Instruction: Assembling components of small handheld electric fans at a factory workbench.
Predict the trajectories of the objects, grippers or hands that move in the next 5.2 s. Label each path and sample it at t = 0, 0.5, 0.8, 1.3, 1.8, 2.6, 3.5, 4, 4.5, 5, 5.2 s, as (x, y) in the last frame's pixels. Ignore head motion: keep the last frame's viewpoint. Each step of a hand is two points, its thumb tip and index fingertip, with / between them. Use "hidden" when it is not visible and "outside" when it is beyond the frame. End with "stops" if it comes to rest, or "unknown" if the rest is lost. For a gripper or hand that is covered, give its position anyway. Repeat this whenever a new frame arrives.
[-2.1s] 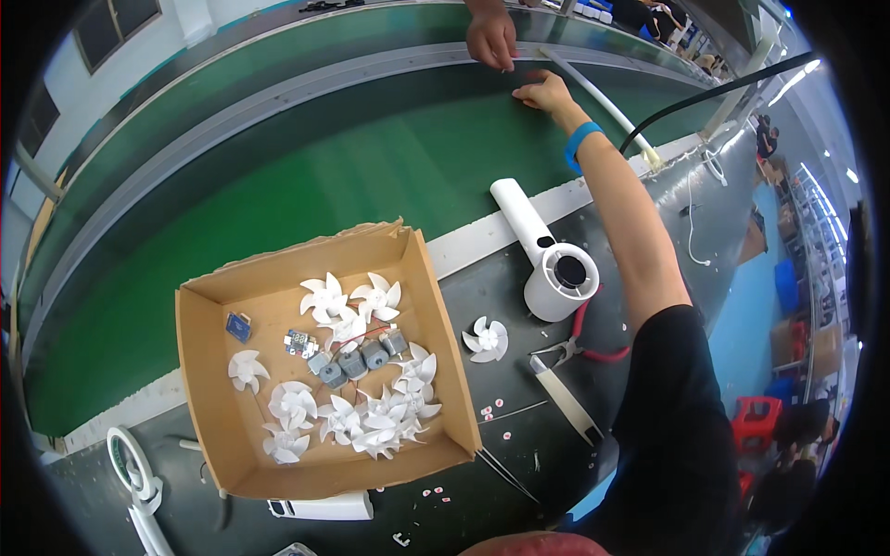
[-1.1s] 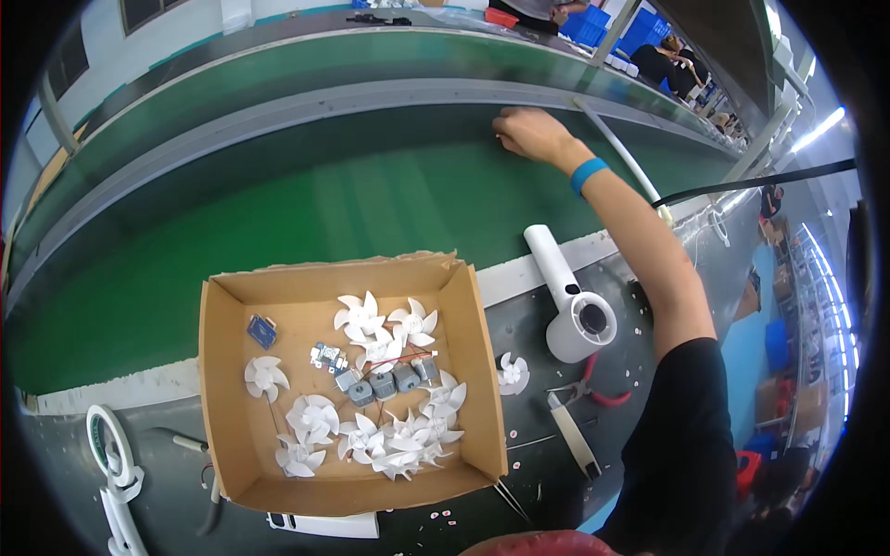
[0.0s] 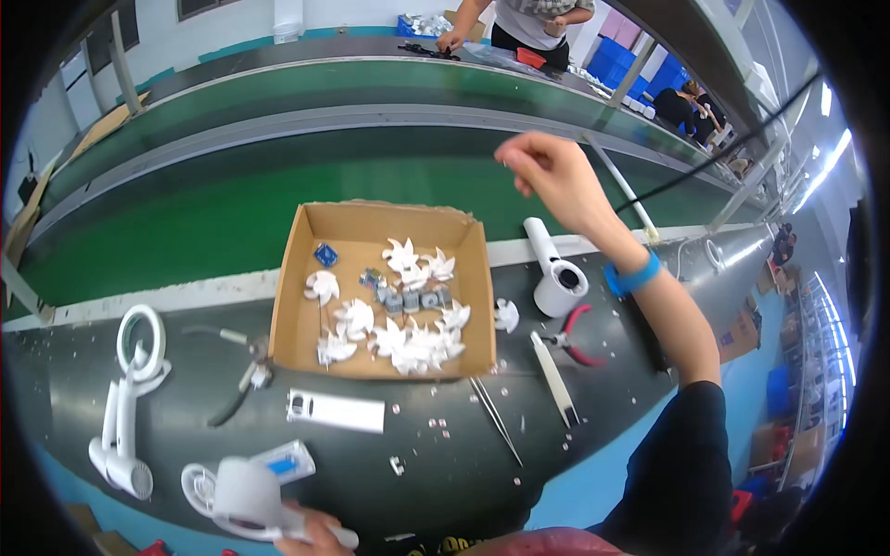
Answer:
white handheld fan with black button: (553, 268) (553, 268) (553, 268) (553, 268) (565, 274) (400, 503) (342, 514) (342, 489) (343, 526) (337, 506) (334, 513)
white handheld fan with exposed display: (271, 512) (326, 474) (348, 484) (316, 461) (257, 451) stops
metal tweezers: (495, 420) (495, 420) (495, 420) (495, 420) (495, 420) (495, 420) (495, 420) (494, 366) (433, 429) (337, 506) (342, 506)
left hand: (298, 507)/(281, 496) (350, 489)/(332, 477) (365, 503)/(343, 485) (322, 487)/(298, 459) (253, 468)/(232, 440) (445, 554)/(399, 501) (309, 555)/(324, 509) (331, 523)/(323, 483) (325, 532)/(320, 501) (349, 506)/(332, 481) (349, 513)/(331, 489)
right hand: (508, 157)/(502, 162) (582, 368)/(570, 359) (609, 295)/(608, 279) (554, 247)/(553, 242) (571, 246)/(572, 240) outside (462, 455)/(451, 451) (512, 386)/(518, 373) (160, 142)/(195, 117) (391, 510)/(379, 506) (397, 506)/(378, 504)

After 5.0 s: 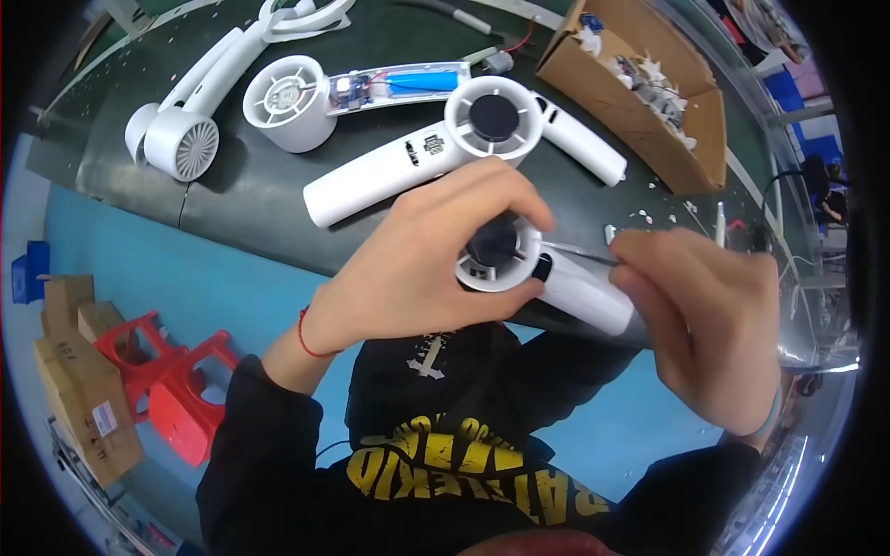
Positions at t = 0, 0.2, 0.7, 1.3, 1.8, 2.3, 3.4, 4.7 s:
white handheld fan with black button: (542, 267) (535, 280) (537, 281) (531, 287) (511, 274) (529, 283) (537, 292) (550, 298)
metal tweezers: (581, 253) (551, 266) (545, 276) (542, 274) (539, 273) (707, 211) (681, 250) (681, 250)
left hand: (518, 288)/(541, 232) (514, 298)/(537, 243) (516, 303)/(545, 245) (517, 310)/(519, 271) (506, 296)/(504, 262) (497, 303)/(502, 256) (494, 321)/(505, 269) (474, 307)/(519, 277)
right hand: (636, 286)/(632, 273) (614, 294)/(608, 279) (610, 309)/(605, 288) (601, 322)/(580, 297) (570, 311)/(564, 281) (714, 233)/(713, 233) (637, 293)/(645, 282) (592, 271)/(579, 261)

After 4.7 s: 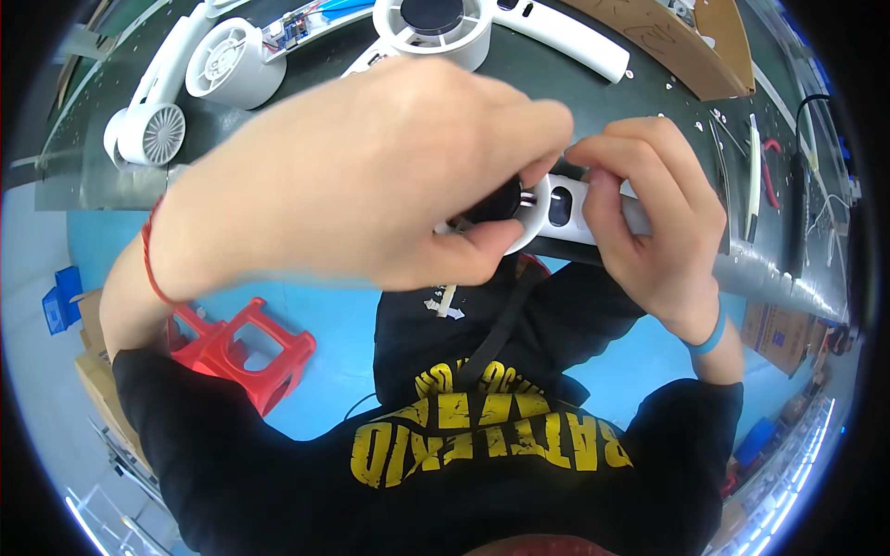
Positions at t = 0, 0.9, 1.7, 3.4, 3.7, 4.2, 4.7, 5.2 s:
white handheld fan with black button: (556, 206) (541, 204) (555, 207) (566, 216) (561, 217) (555, 215) (540, 199) (628, 97)
left hand: (459, 223)/(508, 179) (497, 183)/(490, 136) (484, 144)/(518, 136) (486, 152)/(519, 134) (488, 155)/(520, 137) (484, 146)/(514, 132) (495, 193)/(510, 134) (561, 167)/(567, 27)
right hand: (609, 170)/(587, 156) (597, 201)/(591, 190) (606, 234)/(551, 210) (583, 224)/(571, 190) (577, 226)/(567, 200) (591, 233)/(552, 203) (573, 238)/(538, 211) (712, 86)/(571, 27)

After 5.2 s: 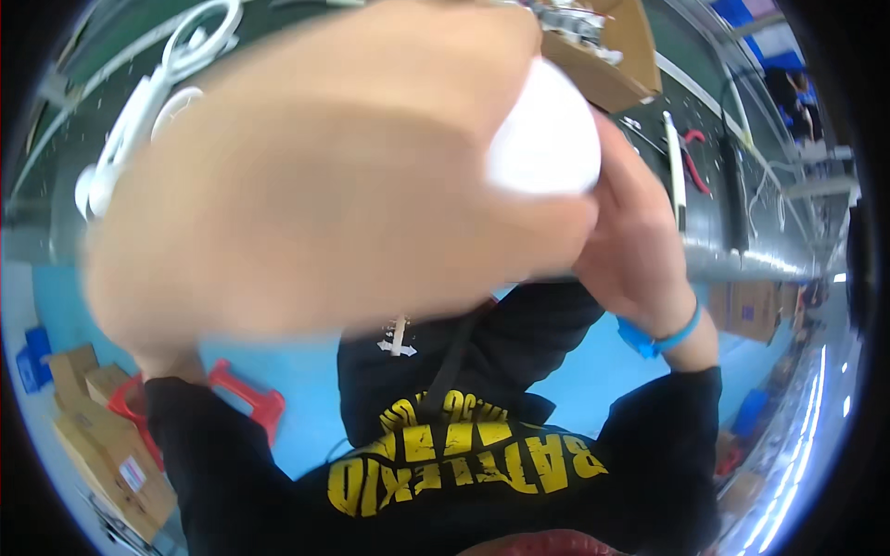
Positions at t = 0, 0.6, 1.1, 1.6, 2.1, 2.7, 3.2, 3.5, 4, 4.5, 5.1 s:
white handheld fan with black button: (545, 136) (512, 177) (484, 225) (489, 225) (492, 230) (491, 227) (491, 227) (491, 227) (491, 227) (495, 234) (520, 243)
small white plastic switch slider: hidden outside outside outside outside outside outside (301, 145) (310, 136) stops
left hand: (492, 199)/(496, 86) (463, 220)/(518, 112) (440, 282)/(461, 192) (471, 279)/(477, 193) (467, 273)/(476, 191) outside outside (286, 154)/(288, 142) (499, 277)/(503, 163) (480, 254)/(491, 166) (490, 255)/(500, 172)
right hand: (606, 116)/(496, 87) (616, 139)/(566, 100) (613, 201)/(603, 188) (629, 198)/(627, 185) (611, 191)/(595, 180) (593, 227)/(594, 203) (650, 251)/(659, 226) (628, 260)/(628, 244) (542, 243)/(536, 223) (533, 240)/(499, 218) (536, 236)/(516, 223)

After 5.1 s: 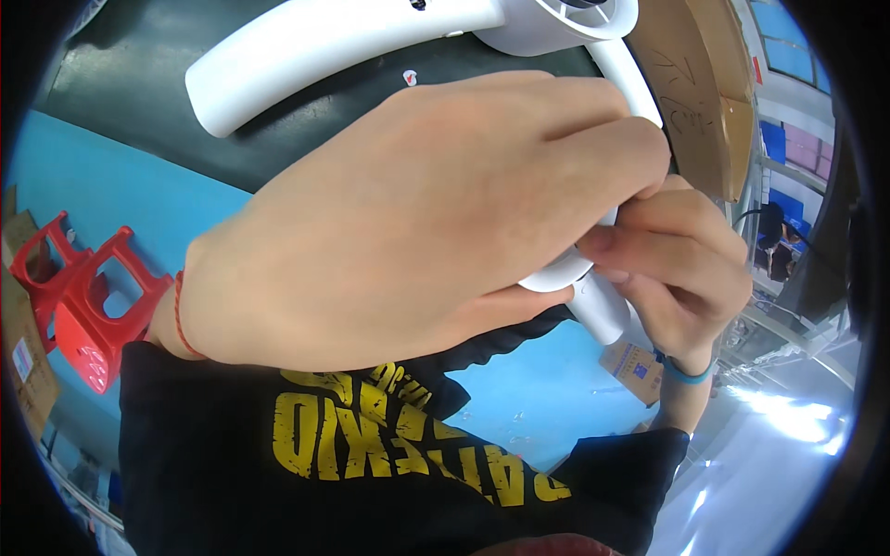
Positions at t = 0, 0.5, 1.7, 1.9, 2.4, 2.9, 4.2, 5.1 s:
white handheld fan with black button: (581, 275) (580, 281) (574, 282) (574, 284) (562, 278) (576, 250) (530, 214) (538, 232)
left hand: (535, 270)/(626, 193) (562, 276)/(660, 211) (569, 281)/(673, 223) (558, 261)/(652, 205) (536, 275)/(621, 203) (528, 281)/(619, 199) (467, 205)/(574, 159) (455, 276)/(587, 144)
right hand: (596, 271)/(587, 248) (597, 267)/(594, 251) (589, 291)/(591, 266) (589, 282)/(595, 257) (591, 282)/(602, 260) (532, 309)/(620, 201) (526, 283)/(565, 193) (532, 292)/(554, 214)

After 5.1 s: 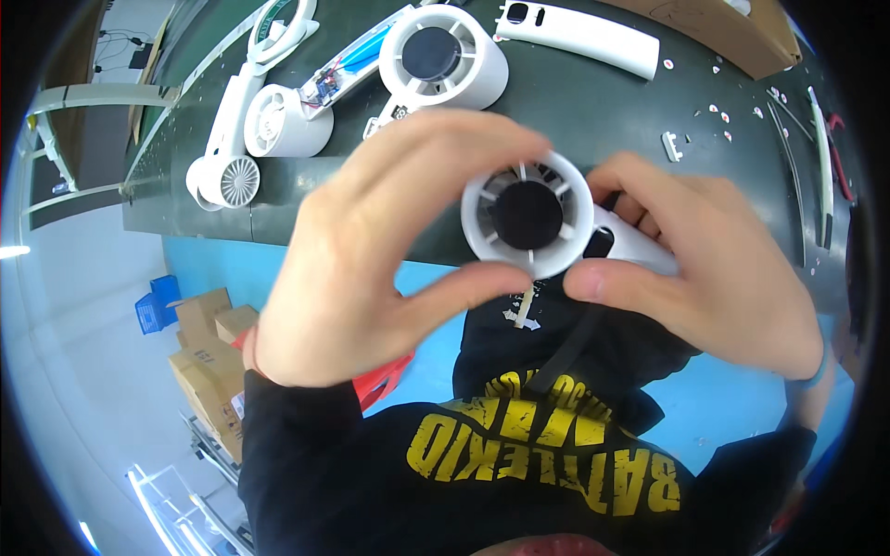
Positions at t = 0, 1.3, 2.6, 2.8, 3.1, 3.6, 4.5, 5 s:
white handheld fan with black button: (577, 229) (688, 289) (802, 273) (795, 113) hidden hidden hidden hidden
white handheld fan with exposed display: (406, 103) (406, 103) (406, 103) (406, 103) (406, 103) (406, 103) (416, 126) (309, 245)
left hand: (499, 286)/(522, 151) (658, 442)/(706, 210) (809, 313)/(754, 116) outside (662, 186)/(631, 40) (606, 233)/(609, 202) (435, 194)/(382, 150) (361, 272)/(323, 245)
right hand: (589, 285)/(604, 204) (662, 357)/(680, 220) (730, 281)/(713, 152) (829, 252)/(738, 134) unknown

